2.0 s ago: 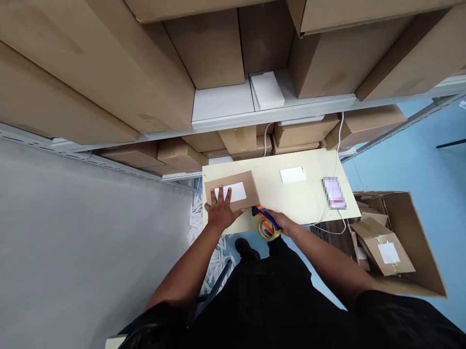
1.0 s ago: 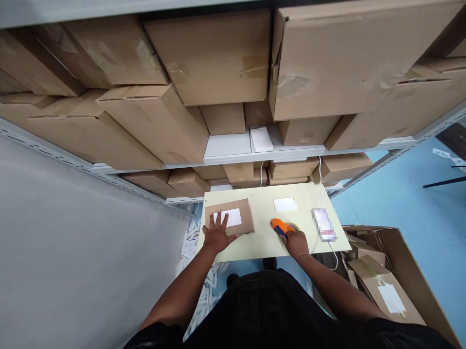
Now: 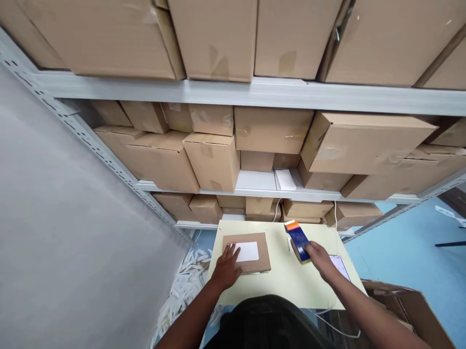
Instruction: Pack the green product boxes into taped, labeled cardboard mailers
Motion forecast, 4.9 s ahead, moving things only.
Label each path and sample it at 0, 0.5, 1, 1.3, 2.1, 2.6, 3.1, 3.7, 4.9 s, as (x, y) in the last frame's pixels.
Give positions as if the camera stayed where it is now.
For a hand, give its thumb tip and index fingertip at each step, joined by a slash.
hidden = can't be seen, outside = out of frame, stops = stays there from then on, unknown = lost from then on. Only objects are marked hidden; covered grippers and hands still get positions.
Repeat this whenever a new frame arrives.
orange and blue tape dispenser: (298, 241) (255, 178) (260, 178) stops
taped cardboard mailer: (247, 253) (246, 254) (246, 254) (246, 253) (261, 258) (259, 250) (255, 247) stops
white shipping label: (300, 244) (300, 244) (300, 244) (300, 244) (300, 244) (300, 244) (300, 244) (292, 238) (297, 240)
left hand: (240, 268)/(240, 249) (239, 269)/(239, 249) (227, 257)/(224, 244) (228, 266)/(228, 254) (232, 262)/(237, 259) (237, 256)/(237, 249) (272, 252)/(272, 255) (315, 245)/(311, 242) (294, 237)/(289, 229)
right hand: (305, 244)/(303, 250) (258, 185)/(262, 184) (270, 237)/(272, 235) (267, 266)/(266, 263) (293, 260)/(284, 265) (287, 248)/(281, 254) (298, 277)/(294, 287) (313, 284)/(313, 291) (304, 248)/(301, 245)

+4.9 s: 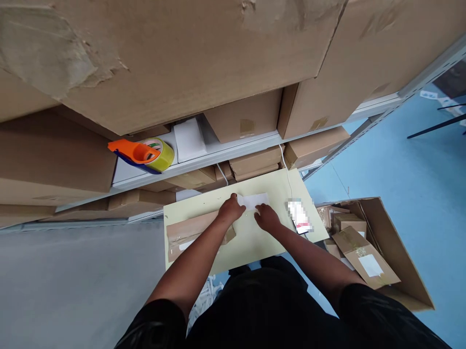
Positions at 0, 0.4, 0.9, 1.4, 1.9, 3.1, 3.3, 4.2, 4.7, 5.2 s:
white shipping label: (253, 202) (247, 204) (235, 202) (220, 236) (165, 287) (166, 290) (173, 285) (171, 283) (173, 281) (155, 301)
left hand: (242, 207)/(237, 198) (237, 197)/(236, 201) (225, 201)/(224, 208) (203, 238)/(205, 250) (101, 344)/(123, 332) (116, 337)/(122, 338) (124, 330)/(130, 331) (122, 332)/(132, 330) (129, 328)/(133, 329) (136, 323)/(137, 329)
right hand: (256, 213)/(255, 209) (248, 208)/(245, 196) (249, 211)/(245, 198) (224, 240)/(222, 223) (139, 327)/(149, 308) (142, 327)/(150, 315) (150, 319)/(157, 310) (152, 313)/(160, 299) (152, 314)/(162, 298) (135, 325)/(147, 317)

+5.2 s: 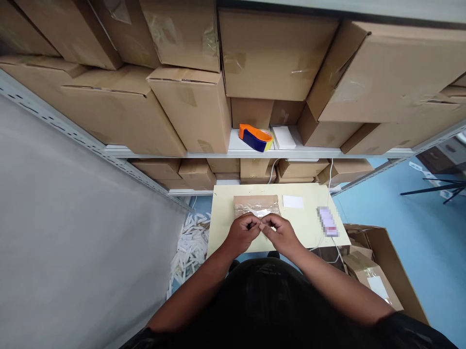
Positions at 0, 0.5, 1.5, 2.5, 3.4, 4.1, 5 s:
taped cardboard mailer: (256, 207) (256, 207) (256, 207) (256, 207) (255, 209) (261, 200) (425, 239)
white shipping label: (261, 222) (251, 228) (251, 227) (257, 216) (255, 208) (261, 201) (438, 241)
left hand: (261, 225)/(259, 230) (235, 235)/(236, 237) (247, 233)/(247, 236) (242, 213)/(241, 221) (242, 207)/(236, 205) (240, 204)/(241, 200) (422, 223)/(405, 217)
right hand: (262, 225)/(262, 226) (264, 219)/(263, 227) (254, 218)/(255, 224) (272, 213)/(273, 219) (267, 205)/(277, 197) (293, 199)/(283, 203) outside/(451, 263)

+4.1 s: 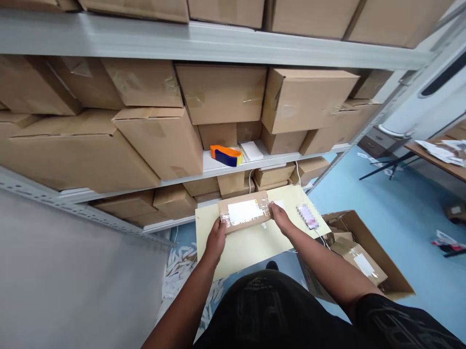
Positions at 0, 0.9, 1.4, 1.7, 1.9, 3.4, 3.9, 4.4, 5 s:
taped cardboard mailer: (245, 211) (348, 206) (360, 241) (343, 241) stops
white shipping label: (244, 211) (383, 206) (385, 231) hidden hidden hidden hidden hidden hidden
left hand: (225, 219)/(225, 215) (368, 195)/(357, 194) (381, 200)/(372, 202) (346, 195)/(340, 200) (320, 195)/(317, 201) unknown
right hand: (272, 202)/(265, 208) (425, 224)/(398, 221) (430, 251)/(420, 251) (401, 247)/(389, 252) (372, 221)/(363, 226) unknown

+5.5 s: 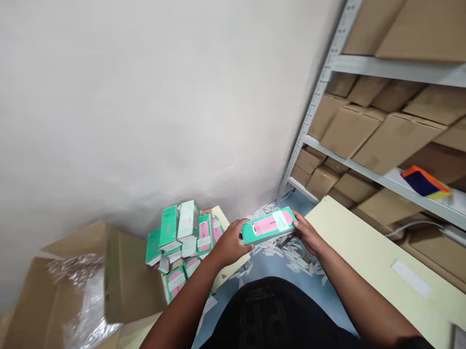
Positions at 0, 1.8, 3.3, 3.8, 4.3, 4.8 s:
green product box: (268, 226) (384, 230) (379, 228) (380, 230) (380, 236) (375, 234)
pale blue bottle: hidden hidden (366, 236) (366, 238) (366, 241) (397, 222)
left hand: (251, 246)/(251, 220) (369, 226)/(372, 229) (365, 229)/(367, 225) (362, 234)/(365, 236) (366, 243)/(365, 236) (392, 223)/(393, 215)
right hand: (293, 221)/(285, 211) (356, 239)/(371, 240) (356, 237)/(367, 234) (361, 242)/(366, 235) (357, 247)/(365, 236) (356, 240)/(365, 232)

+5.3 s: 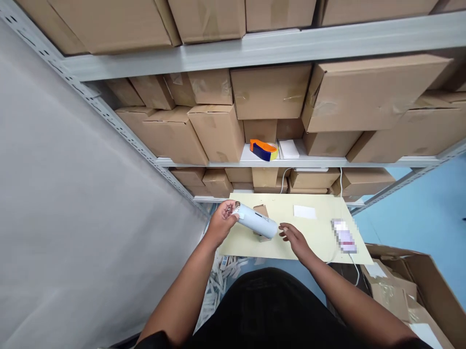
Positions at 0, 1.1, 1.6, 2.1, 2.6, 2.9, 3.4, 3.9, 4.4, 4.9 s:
green product box: (261, 216) (261, 216) (261, 216) (261, 216) (261, 216) (261, 216) (261, 216) (260, 226) stops
pale blue bottle: (256, 221) (267, 209) (271, 215) (265, 218) (263, 219) (261, 220) (264, 225) (291, 233) (273, 218) (267, 222)
left hand: (238, 215)/(238, 205) (257, 217)/(259, 208) (260, 223)/(265, 216) (250, 220)/(269, 224) (249, 222)/(269, 230) (257, 233)/(261, 223) (260, 237)/(262, 226) (259, 226)/(254, 221) (258, 220)/(256, 230) (258, 222)/(258, 228)
right hand: (285, 227)/(279, 226) (277, 225)/(273, 219) (275, 204)/(280, 196) (273, 201)/(268, 197) (273, 200)/(265, 199) (270, 204)/(264, 198) (284, 207)/(276, 198) (299, 215)/(303, 210) (276, 213)/(285, 201) (266, 228)/(267, 213)

